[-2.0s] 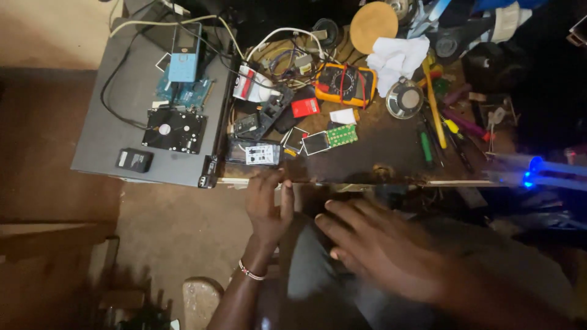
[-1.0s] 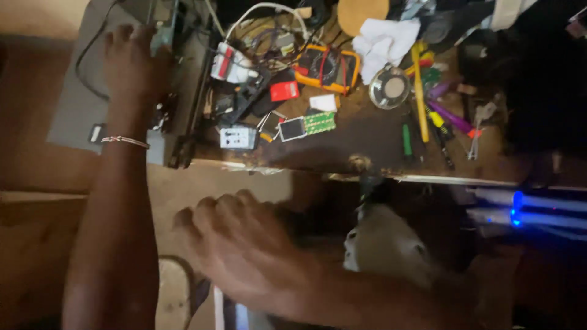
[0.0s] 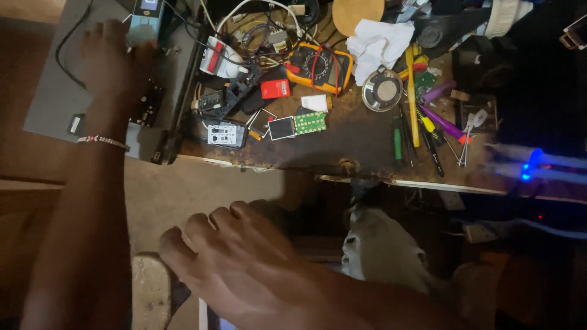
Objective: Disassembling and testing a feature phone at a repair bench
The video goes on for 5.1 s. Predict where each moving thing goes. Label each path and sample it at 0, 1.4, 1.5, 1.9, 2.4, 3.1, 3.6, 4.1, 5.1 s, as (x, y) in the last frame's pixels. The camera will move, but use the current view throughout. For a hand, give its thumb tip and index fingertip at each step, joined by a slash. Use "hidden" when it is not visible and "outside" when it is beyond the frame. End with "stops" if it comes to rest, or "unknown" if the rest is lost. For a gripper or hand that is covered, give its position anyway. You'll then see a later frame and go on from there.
light blue feature phone: (147, 18) (148, 17) (150, 16) (151, 2) (201, 129) (234, 181) (219, 176) (219, 174) (214, 175)
left hand: (152, 47)/(129, 35) (135, 46)/(122, 45) (140, 40)/(122, 32) (175, 19)/(143, 32) (186, 155)/(210, 141) (243, 201)/(235, 180) (234, 193)/(225, 173) (229, 190)/(223, 172) (224, 191)/(220, 171)
right hand: (195, 267)/(179, 241) (232, 252)/(218, 230) (229, 252)/(217, 229) (227, 244)/(220, 214) (224, 205)/(230, 183) (259, 189)/(258, 171) (248, 198)/(249, 177) (244, 198)/(246, 179) (220, 276)/(208, 263)

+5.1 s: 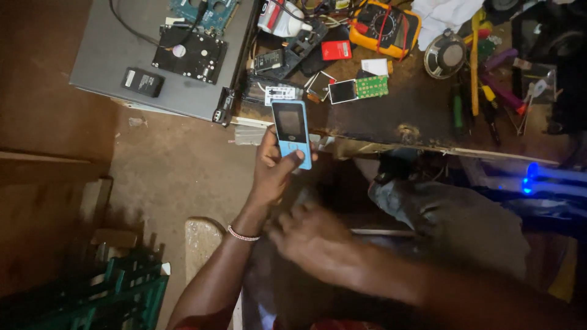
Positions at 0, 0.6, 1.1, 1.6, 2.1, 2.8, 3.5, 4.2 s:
light blue feature phone: (293, 134) (290, 138) (292, 140) (294, 139) (294, 139) (294, 139) (294, 139) (275, 141)
left hand: (303, 151)/(293, 132) (303, 155)/(293, 136) (303, 156)/(295, 135) (303, 155)/(296, 136) (304, 156)/(296, 136) (304, 157)/(296, 135) (304, 157)/(298, 135) (272, 152)/(303, 131)
right hand: (289, 239)/(275, 227) (296, 233)/(285, 226) (299, 233)/(283, 223) (302, 228)/(287, 220) (307, 229)/(288, 219) (305, 227)/(292, 217) (304, 227)/(291, 215) (301, 230)/(291, 214)

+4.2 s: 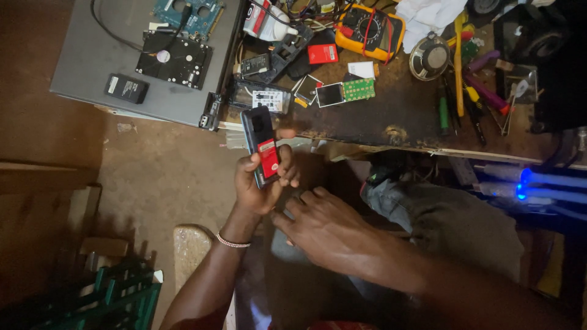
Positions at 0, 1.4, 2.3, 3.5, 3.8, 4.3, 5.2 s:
light blue feature phone: (262, 147) (277, 150) (284, 149) (276, 146) (277, 145) (281, 142) (284, 139)
left hand: (260, 157)/(290, 136) (294, 157)/(283, 136) (304, 154)/(285, 149) (297, 149)/(279, 145) (293, 148)/(279, 140) (272, 143)/(283, 133) (281, 149)/(285, 128)

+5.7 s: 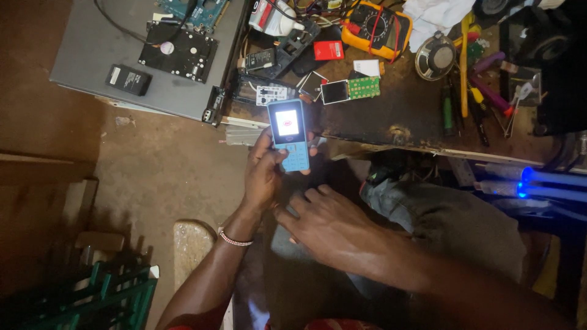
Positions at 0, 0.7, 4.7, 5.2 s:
left hand: (288, 152)/(291, 127) (288, 153)/(290, 122) (289, 148)/(290, 122) (304, 148)/(291, 134)
right hand: (293, 235)/(277, 212) (294, 232)/(282, 213) (300, 261)/(294, 235) (308, 244)/(297, 221)

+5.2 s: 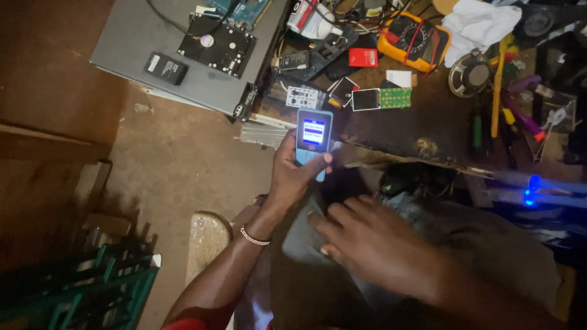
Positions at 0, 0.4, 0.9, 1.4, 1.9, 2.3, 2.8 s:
light blue feature phone: (313, 144) (299, 145) (304, 147) (317, 159) stops
left hand: (330, 154)/(318, 138) (292, 153)/(324, 134) (289, 149)/(330, 131) (302, 161)/(342, 148) (303, 159)/(344, 156) (304, 156)/(343, 151) (305, 155)/(343, 148)

